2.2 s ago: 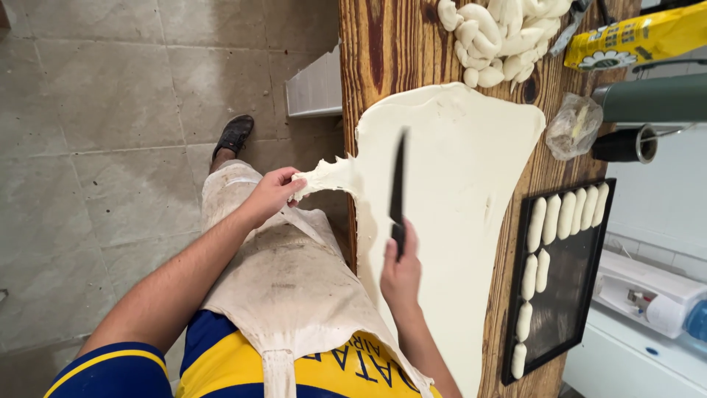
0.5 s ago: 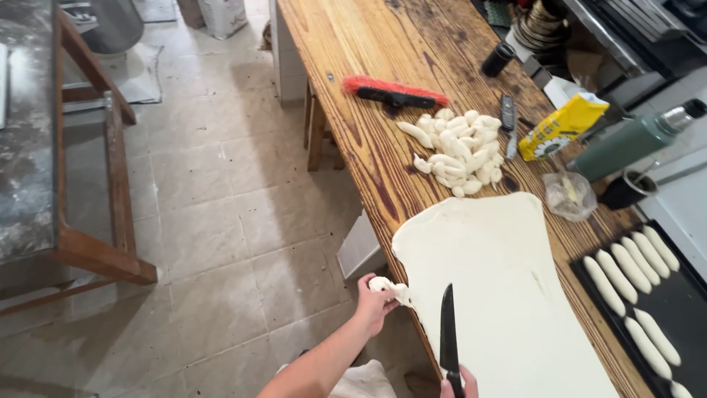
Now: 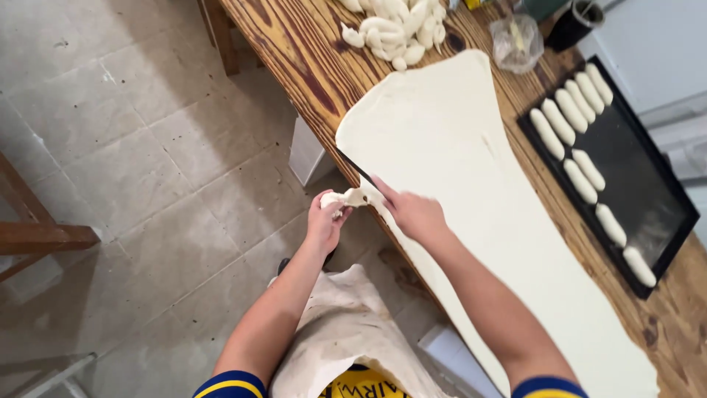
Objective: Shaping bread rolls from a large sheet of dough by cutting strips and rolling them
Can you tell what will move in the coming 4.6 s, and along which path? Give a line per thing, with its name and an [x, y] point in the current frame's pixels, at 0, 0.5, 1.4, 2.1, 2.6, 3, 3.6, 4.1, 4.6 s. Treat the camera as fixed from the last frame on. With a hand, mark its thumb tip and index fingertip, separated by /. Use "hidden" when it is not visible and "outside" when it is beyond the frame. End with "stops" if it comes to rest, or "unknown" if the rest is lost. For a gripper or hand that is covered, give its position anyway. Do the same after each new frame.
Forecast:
black-handled kitchen knife: [362, 174] [385, 204] [393, 242] [424, 143] [450, 66] outside outside outside hidden
ragged dough scrap: [342, 199] [339, 201] [280, 249] hidden hidden hidden hidden hidden hidden
left hand: [343, 204]/[330, 191] [337, 206]/[326, 194] [272, 230]/[272, 232] [288, 220]/[277, 225] [383, 13]/[384, 2] [422, 1]/outside [408, 5]/outside outside [358, 55]/[375, 41]
right hand: [387, 199]/[373, 176] [411, 236]/[400, 214] [407, 276]/[410, 248] [418, 181]/[411, 177] [437, 107]/[434, 108] [446, 10]/[452, 7] outside [384, 88]/[396, 78] [339, 196]/[355, 181]

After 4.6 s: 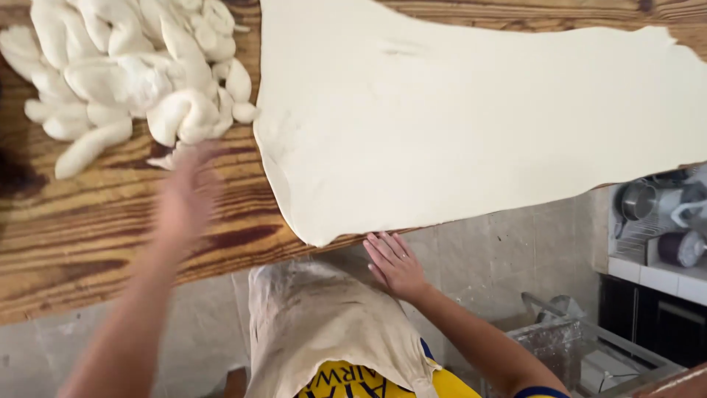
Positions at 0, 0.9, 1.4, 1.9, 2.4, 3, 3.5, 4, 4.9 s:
long rolled dough strip: hidden [352, 220] [370, 206] [395, 199] [461, 194] [513, 180] [530, 173] [539, 165] [586, 158]
left hand: [217, 172]/[207, 142] [338, 251]/[325, 218] [338, 234]/[317, 200] [338, 234]/[331, 201] [444, 234]/[453, 206] [493, 211]/[496, 183] [543, 202]/[552, 176] [574, 192]/[584, 168] [622, 174]/[628, 149]
right hand: [366, 265]/[362, 243] [375, 226]/[369, 193] [415, 224]/[417, 192] [448, 219]/[448, 191] [489, 194]/[495, 166] [542, 171]/[556, 146] [566, 186]/[573, 160] [580, 182]/[587, 156] [647, 138]/[664, 114]

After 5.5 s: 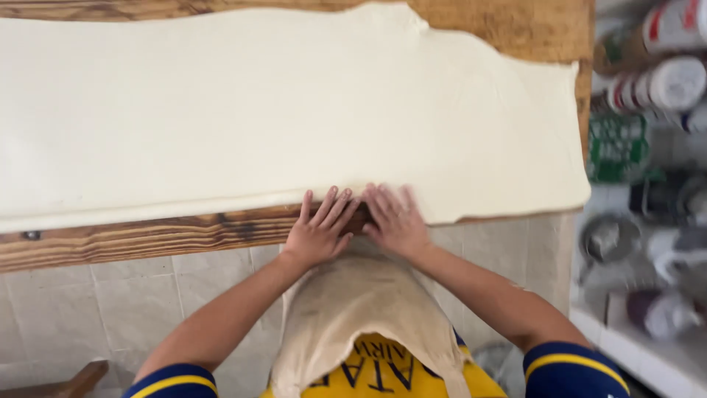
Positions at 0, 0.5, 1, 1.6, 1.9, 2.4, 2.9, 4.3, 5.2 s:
long rolled dough strip: [243, 202] [296, 204] [333, 197] [365, 188] [379, 189] [384, 188] [364, 190] [76, 218] [76, 218]
left hand: [352, 239]/[358, 205] [411, 230]/[411, 193] [443, 223]/[448, 189] [482, 206]/[492, 171] [510, 206]/[525, 174] [528, 201]/[534, 175] [496, 209]/[508, 180] [186, 377]/[181, 366] outside
right hand: [364, 226]/[369, 194] [445, 177]/[460, 143] [472, 206]/[482, 172] [528, 162]/[544, 131] [529, 191]/[539, 157] [571, 152]/[572, 120] [551, 187]/[544, 165] outside outside

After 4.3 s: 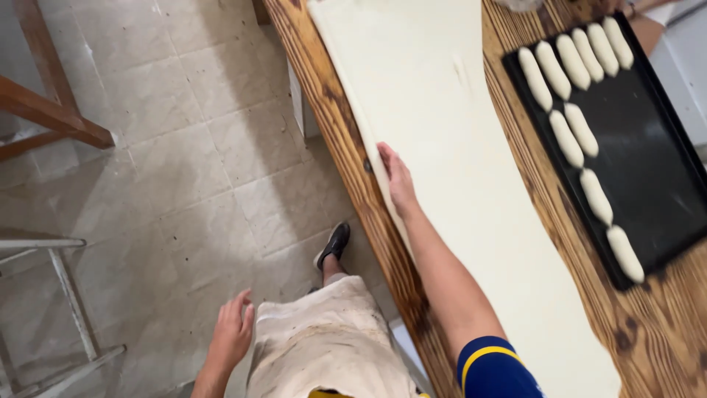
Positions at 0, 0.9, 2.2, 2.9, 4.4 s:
black-handled kitchen knife: hidden hidden outside [339, 15] [394, 143]
left hand: [252, 306]/[252, 291] [316, 6]/outside outside outside unknown
right hand: [396, 153]/[381, 145] [445, 99]/[454, 84] outside [345, 43]/[350, 20] [416, 174]/[405, 158]

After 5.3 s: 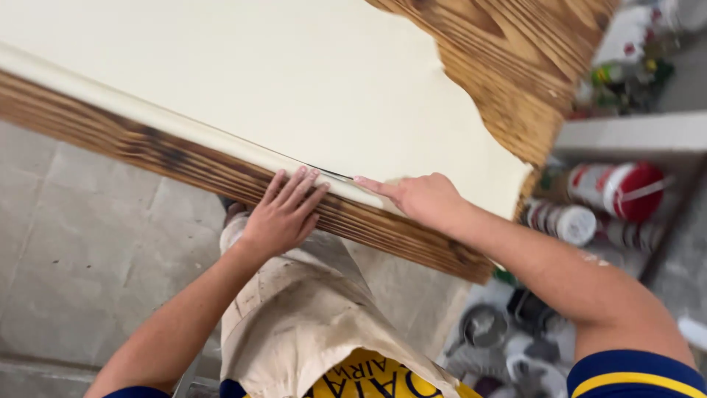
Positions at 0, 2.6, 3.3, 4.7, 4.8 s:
black-handled kitchen knife: [340, 177] [186, 160] outside outside outside
long rolled dough strip: [237, 149] [237, 149] [237, 149] outside outside
left hand: [321, 216]/[330, 186] [103, 287]/[110, 281] outside outside outside
right hand: [391, 193]/[356, 176] [167, 203]/[169, 186] outside outside outside

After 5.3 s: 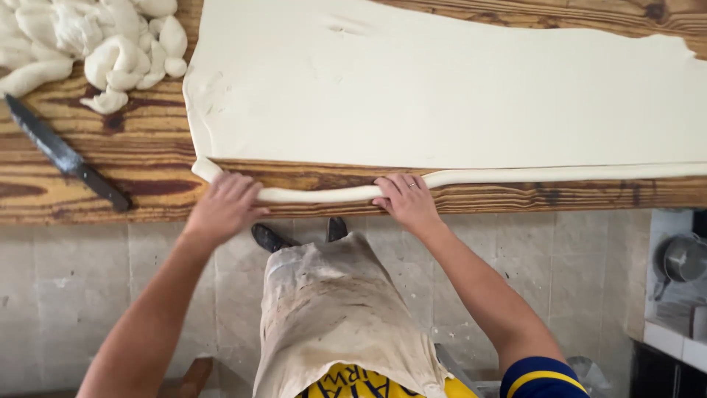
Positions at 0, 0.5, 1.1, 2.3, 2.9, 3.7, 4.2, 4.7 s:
long rolled dough strip: [453, 177] [449, 179] [442, 178] [445, 176] [450, 174] [495, 170] stops
short piece of rolled dough: hidden hidden [264, 231] [254, 226] [256, 228] [102, 157] hidden hidden
left hand: [264, 206]/[258, 187] [261, 242]/[250, 240] [277, 254]/[268, 263] [256, 242]/[257, 244] [259, 245]/[258, 253] [67, 140]/[74, 143] [151, 41]/outside [175, 128]/[175, 115]
right hand: [373, 202]/[377, 182] [299, 188]/[285, 183] [264, 188]/[257, 187] [272, 182]/[265, 166] [267, 179]/[257, 169] [258, 172]/[243, 170] [261, 190]/[261, 180] [277, 185]/[267, 174]

